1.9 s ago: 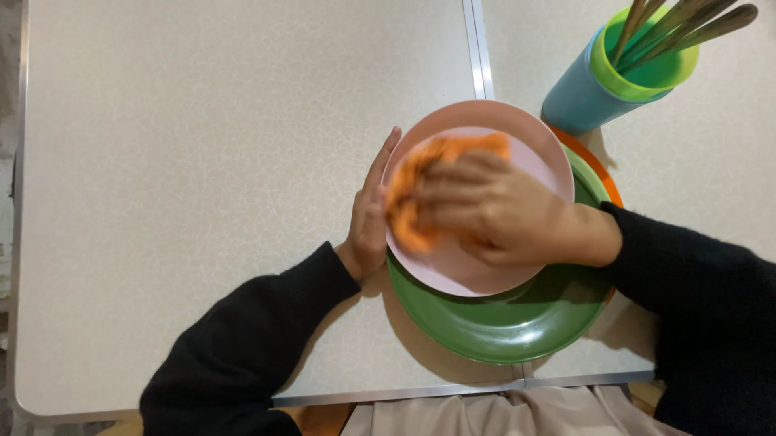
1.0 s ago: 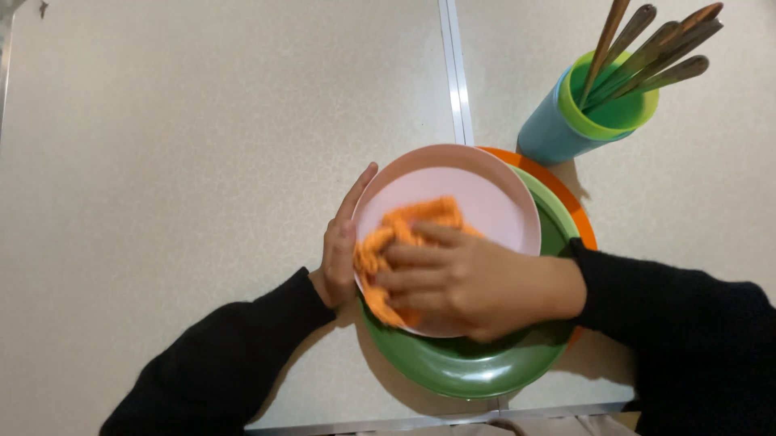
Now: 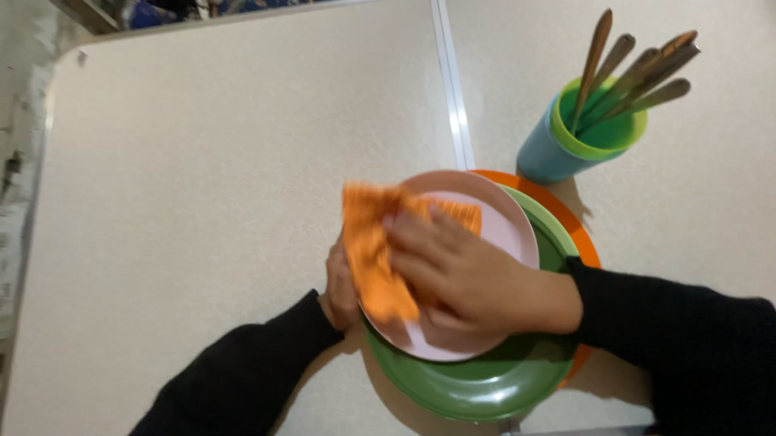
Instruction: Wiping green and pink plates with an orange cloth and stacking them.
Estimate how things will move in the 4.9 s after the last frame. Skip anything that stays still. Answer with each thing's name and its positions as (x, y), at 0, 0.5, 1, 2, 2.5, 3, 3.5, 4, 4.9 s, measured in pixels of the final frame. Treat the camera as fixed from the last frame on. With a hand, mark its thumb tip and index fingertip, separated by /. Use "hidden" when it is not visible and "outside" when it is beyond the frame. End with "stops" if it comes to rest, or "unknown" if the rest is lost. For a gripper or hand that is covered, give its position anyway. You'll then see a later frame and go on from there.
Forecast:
pink plate: (445, 265) (461, 264) (467, 263) (465, 272) (466, 269) (467, 269) (467, 263) (473, 265) (489, 259)
orange cloth: (390, 246) (402, 272) (426, 233) (433, 240) (432, 237) (419, 269) (423, 282) (434, 242) (456, 228)
left hand: (357, 230)/(375, 199) (372, 238)/(383, 200) (374, 249)/(394, 200) (377, 252)/(394, 198) (377, 250)/(396, 196) (375, 250)/(396, 195) (374, 246)/(391, 194) (381, 249)/(392, 195) (397, 252)/(403, 202)
right hand: (414, 305)/(388, 267) (427, 316)/(396, 256) (443, 291)/(414, 248) (452, 304)/(419, 251) (451, 300)/(419, 249) (445, 322)/(414, 276) (446, 326)/(412, 283) (453, 301)/(418, 247) (478, 280)/(441, 229)

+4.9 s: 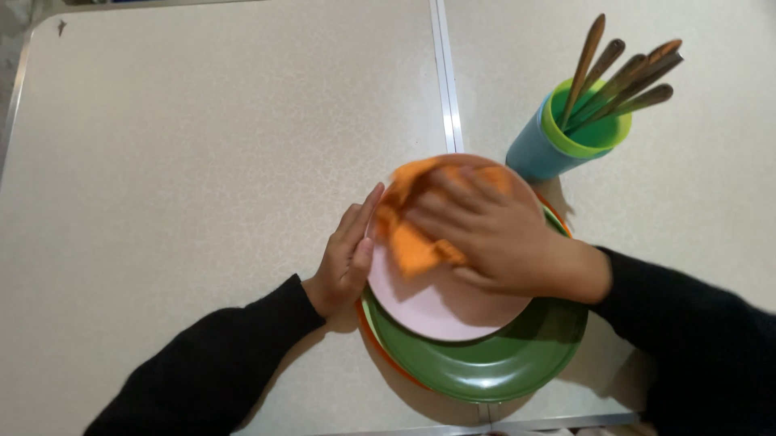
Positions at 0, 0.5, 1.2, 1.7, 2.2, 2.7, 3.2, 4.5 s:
orange cloth: (424, 216) (484, 300) (527, 276) (514, 280) (464, 315) (533, 214) (473, 167) (405, 267)
right hand: (444, 268)/(410, 216) (504, 317)/(482, 317) (495, 293)/(504, 289) (498, 313)/(499, 299) (494, 352)/(459, 354) (558, 236)/(515, 236) (472, 202)/(443, 189) (418, 333)/(385, 302)

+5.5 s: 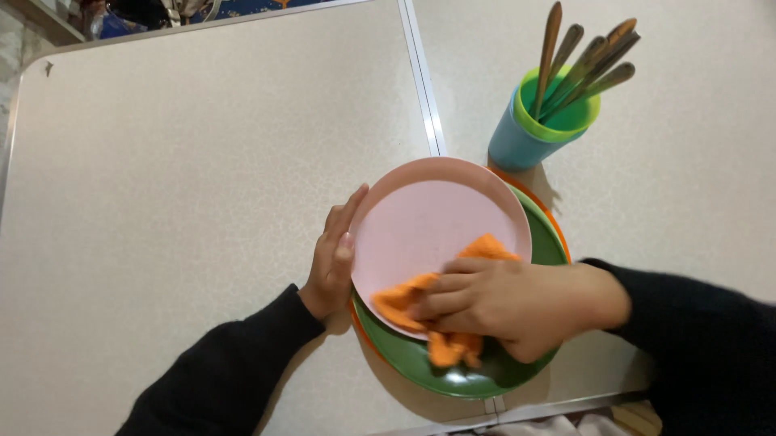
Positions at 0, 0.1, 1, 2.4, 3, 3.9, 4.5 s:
pink plate: (440, 248) (439, 251) (435, 250) (426, 258) (423, 249) (426, 254) (426, 235)
orange cloth: (449, 299) (477, 292) (497, 286) (387, 234) (442, 209) (456, 253) (375, 208)
right hand: (493, 337)/(422, 331) (511, 322)/(464, 330) (487, 333)/(484, 322) (390, 264)/(362, 252) (467, 242)/(420, 211) (458, 287)/(434, 245) (390, 242)/(356, 205)

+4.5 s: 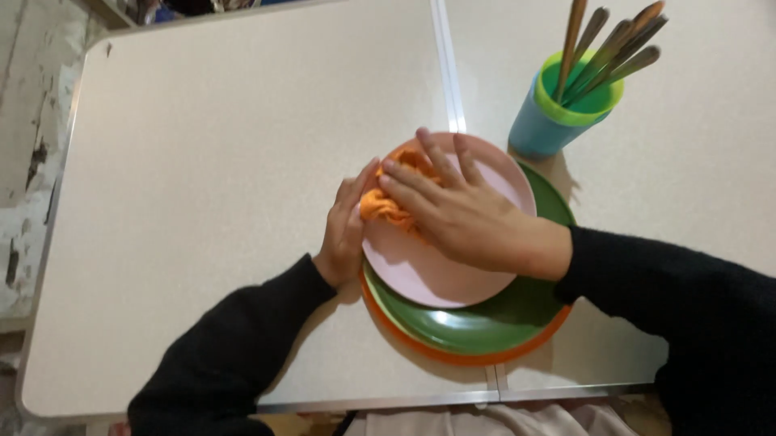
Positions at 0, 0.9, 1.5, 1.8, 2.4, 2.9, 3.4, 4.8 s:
pink plate: (447, 220) (430, 196) (422, 148) (450, 188) (442, 190) (408, 198) (397, 187) (412, 252)
orange cloth: (398, 191) (505, 268) (571, 145) (462, 180) (507, 108) (467, 207) (406, 267) (419, 193)
left hand: (357, 213)/(371, 168) (309, 187)/(332, 131) (314, 185)/(328, 157) (372, 232)/(357, 227) (322, 230)/(351, 237) (274, 237)/(312, 231) (261, 222)/(307, 198) (294, 248)/(328, 250)
right hand: (411, 227)/(380, 187) (483, 282)/(487, 265) (532, 155)/(555, 141) (446, 222)/(452, 177) (489, 217)/(471, 151) (463, 292)/(447, 251) (409, 329)/(389, 294) (434, 290)/(396, 232)

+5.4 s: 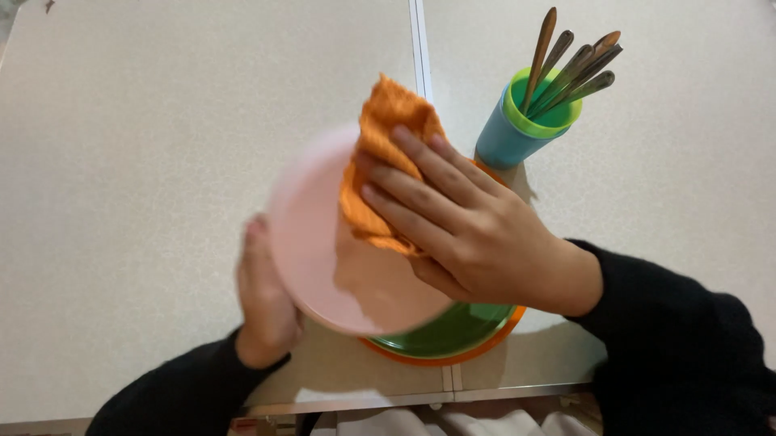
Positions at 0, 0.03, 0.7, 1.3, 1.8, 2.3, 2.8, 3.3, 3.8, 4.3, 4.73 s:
pink plate: (371, 228) (379, 237) (386, 250) (386, 251) (384, 250) (384, 248) (363, 226) (433, 139) (404, 222) (420, 240) (405, 246)
orange cloth: (388, 163) (383, 164) (368, 224) (378, 255) (396, 250) (414, 247) (426, 283) (581, 132) (470, 152) (396, 294) (484, 186)
left hand: (248, 228)/(283, 224) (260, 230)/(293, 237) (271, 226)/(314, 235) (273, 227)/(313, 232) (264, 230)/(308, 234) (263, 231)/(307, 231) (238, 214)/(289, 205) (290, 276)/(250, 230) (357, 316)/(299, 238) (365, 334)/(324, 234) (328, 310)/(292, 223)
right hand: (404, 249)/(361, 198) (398, 244)/(356, 195) (395, 276)/(349, 243) (401, 308)/(362, 279) (411, 312)/(374, 273) (428, 315)/(390, 270) (414, 323)/(393, 294) (547, 127)/(571, 113) (445, 164)/(480, 133) (408, 340)/(368, 313) (463, 251)/(451, 210)

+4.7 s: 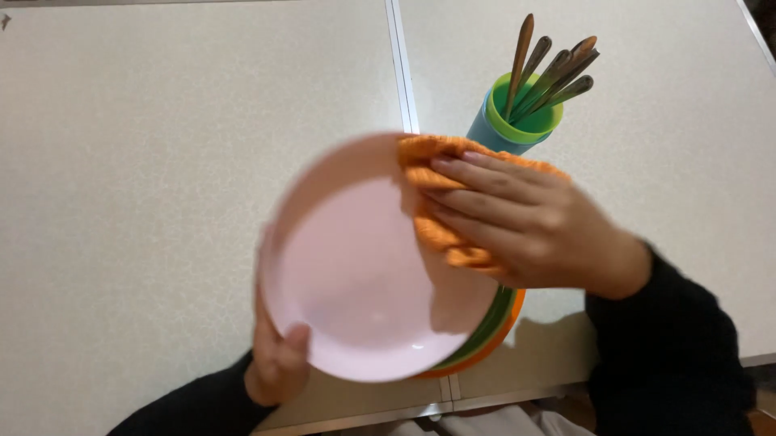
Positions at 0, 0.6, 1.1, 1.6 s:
pink plate: (383, 257) (361, 259) (402, 304) (364, 246)
orange cloth: (458, 196) (450, 286) (393, 301) (501, 252)
left hand: (307, 328)/(266, 239) (274, 306)/(271, 216) (317, 308)/(326, 236) (275, 263)/(278, 194)
right hand: (441, 261)/(427, 221) (461, 344)/(432, 326) (403, 371)/(354, 339) (493, 275)/(477, 274)

